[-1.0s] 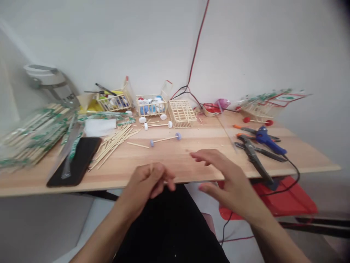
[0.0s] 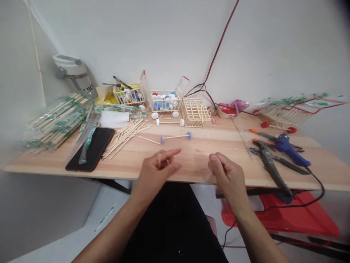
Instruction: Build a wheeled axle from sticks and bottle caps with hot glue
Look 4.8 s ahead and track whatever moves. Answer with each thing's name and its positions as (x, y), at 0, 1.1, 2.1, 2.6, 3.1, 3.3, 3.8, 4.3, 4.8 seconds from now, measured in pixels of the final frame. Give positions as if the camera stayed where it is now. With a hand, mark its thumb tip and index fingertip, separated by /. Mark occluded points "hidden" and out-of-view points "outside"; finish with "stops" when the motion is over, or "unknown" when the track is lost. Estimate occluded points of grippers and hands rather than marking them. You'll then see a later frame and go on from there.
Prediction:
stick axle with blue bottle-cap wheels: (176, 137) (176, 137) (176, 137) (154, 136) (183, 131) (182, 130) (179, 130) (181, 131) (180, 127)
short wooden stick: (159, 161) (179, 146) outside outside outside outside (125, 118) (163, 131) (154, 127)
wad of dried glue strands: (208, 174) hidden hidden hidden outside hidden hidden hidden hidden
left hand: (181, 164)/(180, 150) (194, 144)/(196, 136) outside unknown
right hand: (212, 157)/(216, 173) (198, 128)/(195, 150) (181, 130)/(180, 133) (160, 132)/(160, 137) (187, 130)/(186, 134) (186, 130)/(184, 133) (184, 129)/(183, 133) (185, 131)/(184, 134) (191, 129)/(189, 124)

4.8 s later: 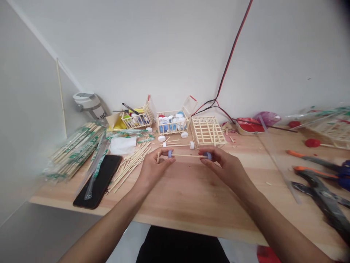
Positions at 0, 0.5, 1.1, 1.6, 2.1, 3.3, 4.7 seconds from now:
stick axle with blue bottle-cap wheels: (189, 156) (188, 158) (182, 159) (178, 160) (178, 159) (174, 162) (174, 162)
short wooden stick: (159, 157) (160, 159) (161, 160) (161, 157) (161, 156) (182, 163) (180, 163)
short wooden stick: (214, 134) (214, 134) (214, 134) (214, 134) hidden (187, 158) (186, 158)
left hand: (175, 159)/(173, 151) (174, 162)/(172, 155) (166, 162)/(165, 163) (160, 159)/(160, 161) (161, 157)/(160, 161) (188, 153)/(193, 154) (186, 156)/(187, 159)
right hand: (202, 159)/(200, 152) (201, 161)/(198, 153) (199, 163)/(197, 153) (221, 149)/(219, 155) (266, 140)/(249, 147) (190, 174)/(193, 186) (187, 178)/(194, 188)

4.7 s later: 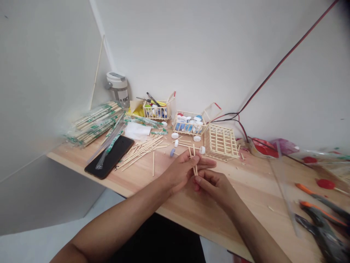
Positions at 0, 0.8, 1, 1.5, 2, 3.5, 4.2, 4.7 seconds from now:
short wooden stick: (192, 161) (191, 165) (190, 166) (187, 167) (189, 172) (204, 175) (198, 178) (198, 177)
short wooden stick: (195, 159) (193, 163) (192, 164) (189, 164) (190, 164) (208, 172) (204, 173) (203, 173)
short wooden stick: (154, 164) (154, 164) (154, 164) (154, 164) (154, 164) (153, 157) (197, 177) (198, 180)
left hand: (202, 156)/(200, 159) (198, 161)/(197, 166) (199, 164)/(194, 168) (196, 165)/(189, 171) (197, 169)/(197, 171) (156, 162)/(151, 165) (204, 176)/(199, 181) (208, 177)/(203, 181)
right hand: (195, 177)/(198, 188) (194, 182)/(193, 187) (193, 183)/(194, 191) (190, 184)/(193, 193) (202, 171)/(199, 176) (210, 165)/(211, 173) (207, 166)/(207, 172) (208, 165)/(207, 171)

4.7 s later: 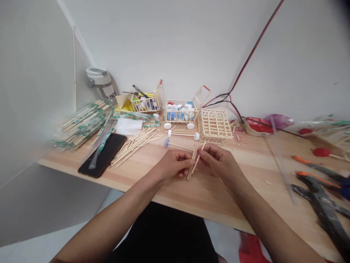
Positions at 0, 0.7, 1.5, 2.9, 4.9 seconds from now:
short wooden stick: (192, 163) (188, 158) (197, 170) (198, 141) (202, 155)
short wooden stick: (198, 159) (205, 156) (200, 166) hidden (224, 147)
short wooden stick: (191, 165) (186, 159) (196, 172) (196, 142) (200, 153)
left hand: (200, 160)/(197, 166) (193, 162)/(192, 159) (205, 175)/(201, 171) (205, 145)/(202, 145) (206, 154)/(206, 158)
right hand: (200, 150)/(201, 155) (205, 147)/(203, 152) (196, 156)/(199, 161) (220, 143)/(217, 149) unknown

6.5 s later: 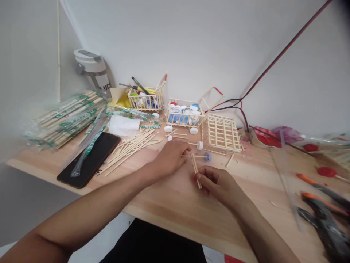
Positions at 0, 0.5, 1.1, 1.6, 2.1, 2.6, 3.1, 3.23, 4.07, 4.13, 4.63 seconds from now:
short wooden stick: (197, 171) (195, 170) (195, 170) (195, 170) (198, 167) (201, 164) (199, 168) (200, 173) (201, 182) (200, 184) (200, 185)
short wooden stick: (195, 172) (193, 170) (193, 171) (193, 171) (197, 168) (199, 164) (197, 169) (198, 172) (199, 182) (198, 184) (197, 186)
left hand: (184, 157)/(190, 155) (182, 158)/(189, 154) (183, 156)/(190, 152) (183, 156)/(190, 153) (183, 153)/(194, 149) (210, 160)/(203, 165) (210, 165)/(203, 169) (212, 169)/(207, 172) (208, 177)/(201, 181) stops
right hand: (195, 176)/(199, 184) (194, 175)/(197, 184) (194, 174)/(195, 184) (194, 176)/(196, 184) (196, 173)/(199, 181) (197, 168)/(199, 177) (202, 164)/(200, 165) (205, 163)/(204, 161) (203, 165)/(203, 167) (204, 165)/(204, 168) (205, 164)/(206, 174)

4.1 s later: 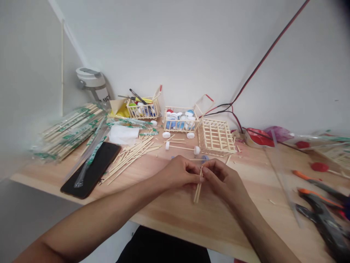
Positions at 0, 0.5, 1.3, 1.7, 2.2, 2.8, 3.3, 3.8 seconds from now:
short wooden stick: (200, 186) (199, 188) (198, 196) (195, 195) stops
short wooden stick: (197, 186) (196, 188) (195, 196) (189, 194) stops
short wooden stick: (177, 142) (177, 142) (177, 142) (177, 142) (180, 134) (216, 163) (211, 166) (212, 167)
short wooden stick: (178, 140) (178, 140) (178, 140) (178, 140) hidden hidden hidden (208, 162)
right hand: (202, 168)/(202, 171) (203, 167)/(205, 176) (197, 174)/(199, 180) (196, 174)/(195, 177) (201, 170)/(199, 176) (217, 160)/(212, 166) (214, 161)/(210, 171) (218, 161)/(209, 160)

